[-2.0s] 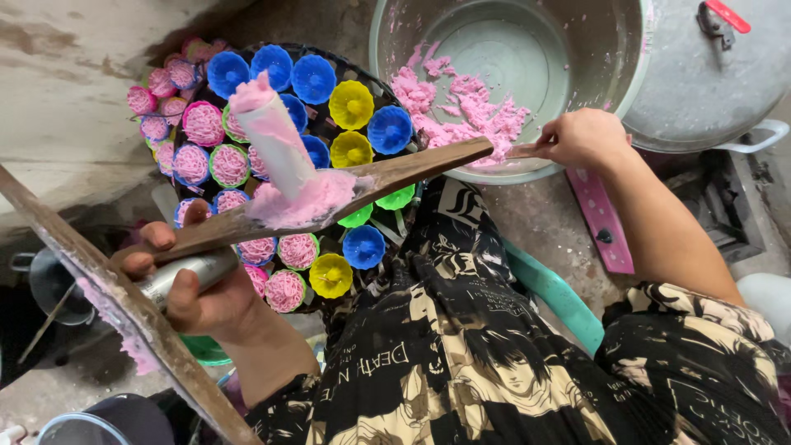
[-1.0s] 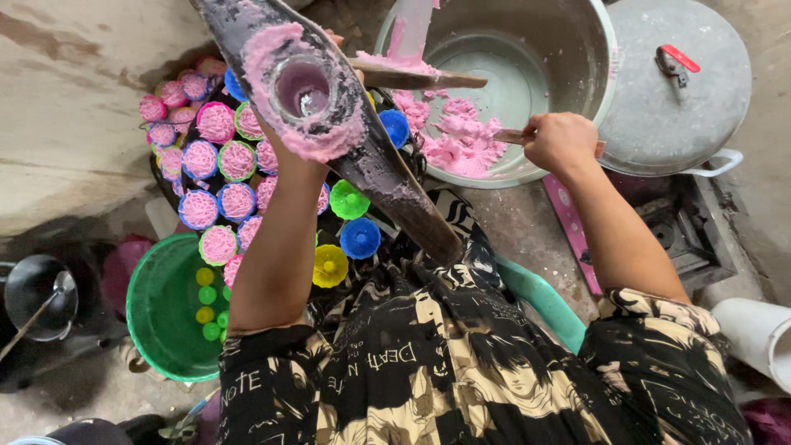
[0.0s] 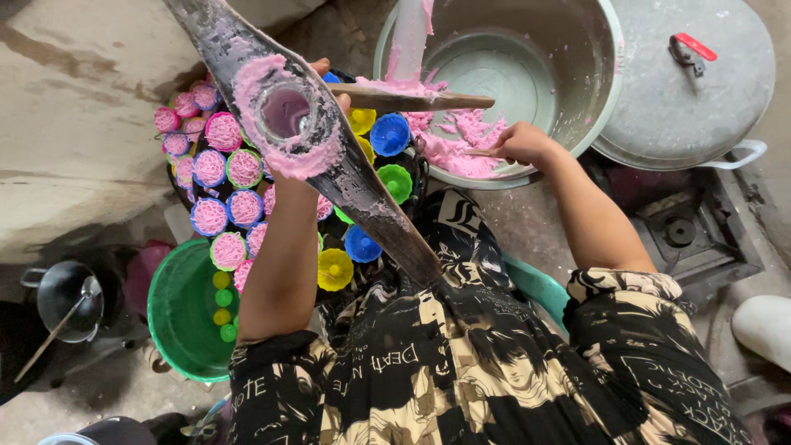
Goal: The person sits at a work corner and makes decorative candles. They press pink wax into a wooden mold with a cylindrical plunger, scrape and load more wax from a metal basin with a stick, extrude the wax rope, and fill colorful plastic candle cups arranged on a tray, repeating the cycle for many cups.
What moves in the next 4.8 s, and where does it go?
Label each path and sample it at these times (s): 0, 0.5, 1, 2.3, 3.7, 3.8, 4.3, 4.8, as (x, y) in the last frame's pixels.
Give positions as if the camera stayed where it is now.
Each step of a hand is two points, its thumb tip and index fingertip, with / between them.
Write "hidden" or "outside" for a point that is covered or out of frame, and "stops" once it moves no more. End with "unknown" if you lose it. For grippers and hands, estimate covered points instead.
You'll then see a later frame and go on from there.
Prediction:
wooden press mold with metal barrel: (292, 119) (271, 105) (465, 101) (447, 102) (456, 106) (438, 94) (461, 126) (449, 126)
wooden handle with white plunger: (398, 94) (366, 97) hidden (444, 174) (465, 185) (472, 195) (437, 193) (441, 188)
flat wooden scraping stick: (487, 152) (590, 115) (653, 46) (586, 85) (523, 127) (517, 160) (577, 106) (514, 151)
left hand: (347, 91)/(318, 62) (307, 91)/(267, 67) (461, 107)/(455, 72) (440, 110)/(432, 87) (442, 92)/(438, 80) (427, 85)/(421, 77) (447, 126)/(446, 105) (438, 121)/(438, 103)
right hand: (490, 154)/(492, 154) (620, 130)/(600, 132) (718, 43)/(714, 47) (607, 87)/(639, 53) (534, 139)/(549, 129) (528, 167)/(541, 151) (602, 115)/(606, 93) (481, 151)/(456, 140)

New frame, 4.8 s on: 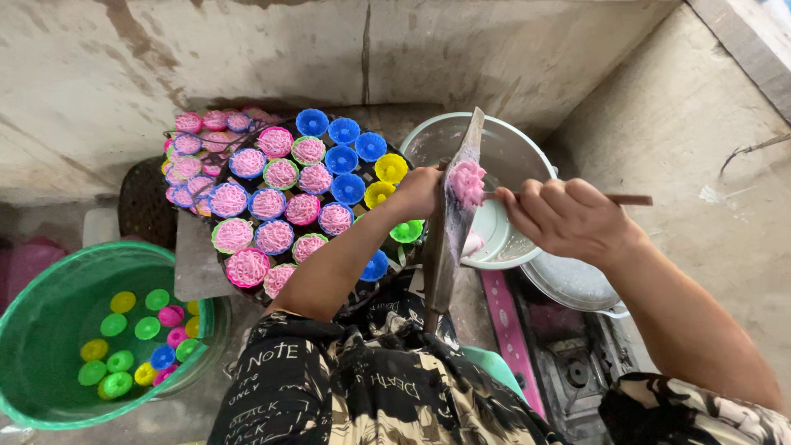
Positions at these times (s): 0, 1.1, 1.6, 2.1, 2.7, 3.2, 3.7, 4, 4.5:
wooden press mold with metal barrel: (457, 204) (446, 184) (433, 181) (444, 195) (373, 182) (299, 232) (311, 261) (323, 234) (385, 207)
wooden handle with white plunger: (435, 253) (457, 274) (444, 284) (441, 287) (430, 256) (411, 255) (372, 220) (404, 203) (438, 211)
flat wooden scraping stick: (550, 197) (497, 214) (490, 233) (494, 212) hidden hidden (295, 323) stops
left hand: (451, 197)/(453, 185) (440, 182)/(434, 172) (428, 183)/(426, 176) (434, 187)/(433, 181) (402, 202)/(406, 178) (321, 250)/(319, 205) (325, 271)/(308, 233) (329, 263)/(328, 241) (379, 242)/(373, 204)
right hand: (521, 195)/(506, 181) (521, 231)/(533, 224) (512, 245)/(521, 235) (513, 231)/(524, 219) (495, 227)/(509, 215) (470, 236)/(393, 269) (401, 204)/(363, 205) (397, 243)/(429, 157) (426, 263)/(442, 181)

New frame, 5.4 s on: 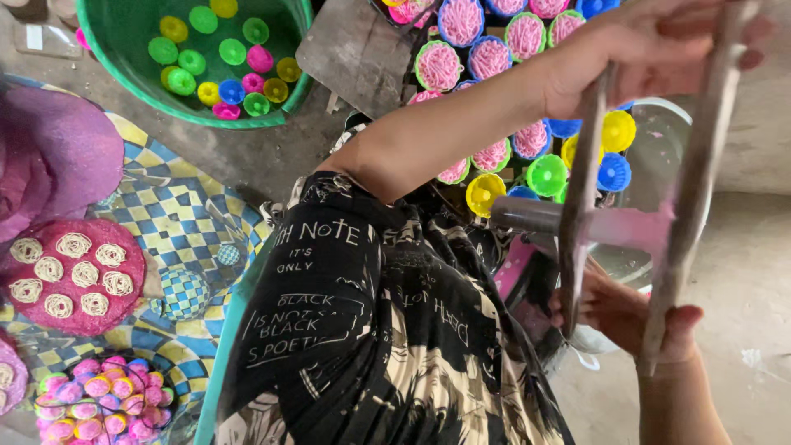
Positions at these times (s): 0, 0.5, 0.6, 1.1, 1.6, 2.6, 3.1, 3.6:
wooden press mold with metal barrel: (578, 210) (538, 198) (539, 191) (535, 209) (538, 218) (560, 202) stops
wooden handle with white plunger: (686, 204) (600, 197) (601, 195) (588, 217) (585, 227) (597, 208) (594, 219) (590, 219)
left hand: (669, 51)/(737, 4) outside/(598, 25) outside/(601, 29) (553, 24)/(582, 51) (561, 20)/(592, 58) (565, 30)/(575, 67) (570, 47)/(572, 85) (576, 41)/(584, 82)
right hand: (704, 315)/(566, 278) (630, 286)/(553, 251) (627, 279)/(559, 243) (605, 303)/(567, 273) (599, 310)/(564, 273) (625, 260)/(585, 279) (618, 275)/(595, 294) (608, 274)/(587, 288)

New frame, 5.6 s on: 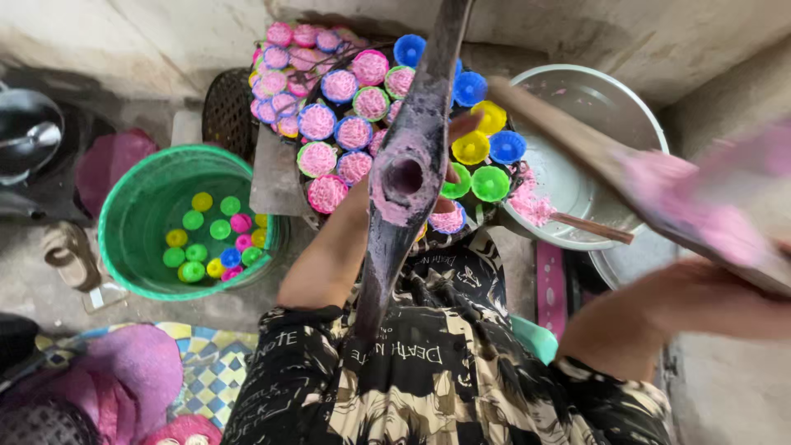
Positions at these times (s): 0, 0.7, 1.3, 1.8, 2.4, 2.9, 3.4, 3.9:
wooden press mold with metal barrel: (405, 176) (290, 89) (383, 66) (421, 56) (414, 69) (381, 87) (524, 175) (557, 191)
wooden handle with white plunger: (674, 204) (458, 111) (500, 141) (520, 136) (519, 154) (504, 155) (537, 250) (512, 240)
flat wooden scraping stick: (581, 224) (575, 223) (543, 215) (565, 224) (531, 216) (580, 193) (670, 185) (759, 173)
left hand: (448, 180)/(454, 158) (336, 89)/(328, 69) (425, 88)/(401, 71) (461, 83)/(434, 60) (450, 109)/(427, 88) (427, 118)/(403, 93) (516, 185)/(516, 153) (541, 182)/(548, 166)
right hand: outside/(766, 247) (562, 223)/(586, 237) (534, 221)/(539, 229) (553, 232)/(560, 241) (518, 215)/(526, 232) (573, 209)/(571, 206) (663, 213)/(636, 205) (727, 193)/(731, 158)

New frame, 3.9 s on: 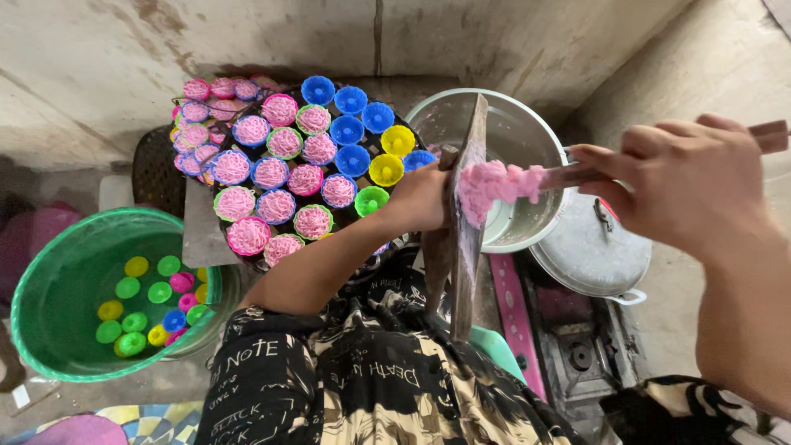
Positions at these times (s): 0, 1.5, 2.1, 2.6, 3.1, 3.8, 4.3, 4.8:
wooden press mold with metal barrel: (467, 208) (446, 182) (469, 182) (469, 178) (463, 184) (455, 117) (459, 131) (447, 135)
wooden handle with white plunger: (436, 260) (446, 253) (447, 243) (450, 228) (457, 256) (466, 192) (467, 217) (457, 213)
flat wooden scraping stick: (587, 172) (612, 172) (582, 177) (597, 166) (542, 168) (556, 148) (554, 142) (546, 148)
left hand: (451, 201)/(455, 186) (440, 184)/(438, 176) (450, 179)/(451, 164) (455, 174)/(457, 160) (460, 178)/(457, 168) (455, 117)/(449, 105) (452, 128)/(449, 116) (449, 138)/(450, 126)
right hand: (589, 190)/(586, 159) (607, 179)/(618, 163) (579, 186)/(574, 176) (610, 182)/(634, 164) (534, 179)/(519, 162) (558, 157)/(573, 142) (552, 159)/(566, 147) (547, 165)/(559, 152)

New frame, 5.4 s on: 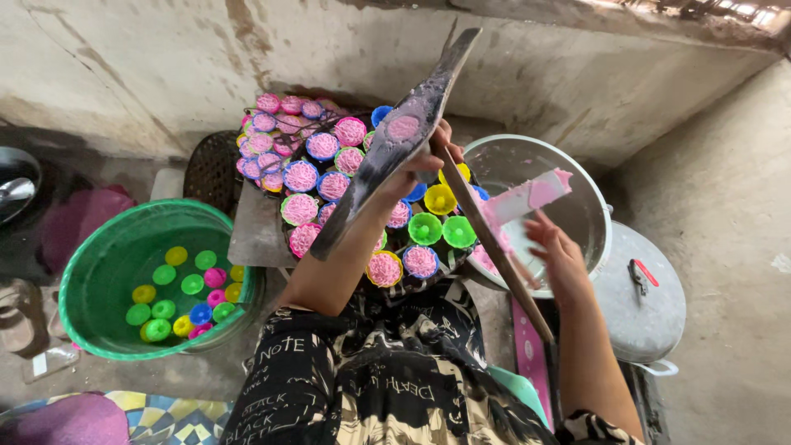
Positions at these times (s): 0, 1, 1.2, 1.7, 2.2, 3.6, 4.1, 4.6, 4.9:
wooden press mold with metal barrel: (398, 138) (363, 257) (336, 279) (184, 320) (196, 289) (218, 280) (228, 296) (239, 314) (251, 315)
wooden handle with white plunger: (488, 229) (408, 248) (365, 265) (202, 306) (191, 322) (242, 318) (257, 324) (272, 321) (284, 319)
round woven tray of colorful cups: (383, 200) (383, 200) (383, 200) (383, 200) (386, 206) (370, 210) (366, 210) (360, 210) (356, 208)
left hand: (438, 168)/(439, 136) (378, 280)/(375, 237) (364, 294)/(358, 257) (251, 294)/(244, 270) (233, 289)/(225, 267) (273, 286)/(262, 266) (282, 285)/(271, 265) (291, 282)/(280, 263) (297, 281)/(285, 261)
right hand: (552, 230)/(528, 217) (403, 328)/(433, 255) (361, 339)/(379, 260) (478, 156)/(478, 157) (486, 193)/(472, 194) (398, 318)/(402, 269) (389, 317)/(384, 266) (385, 314)/(381, 256) (383, 316)/(387, 252)

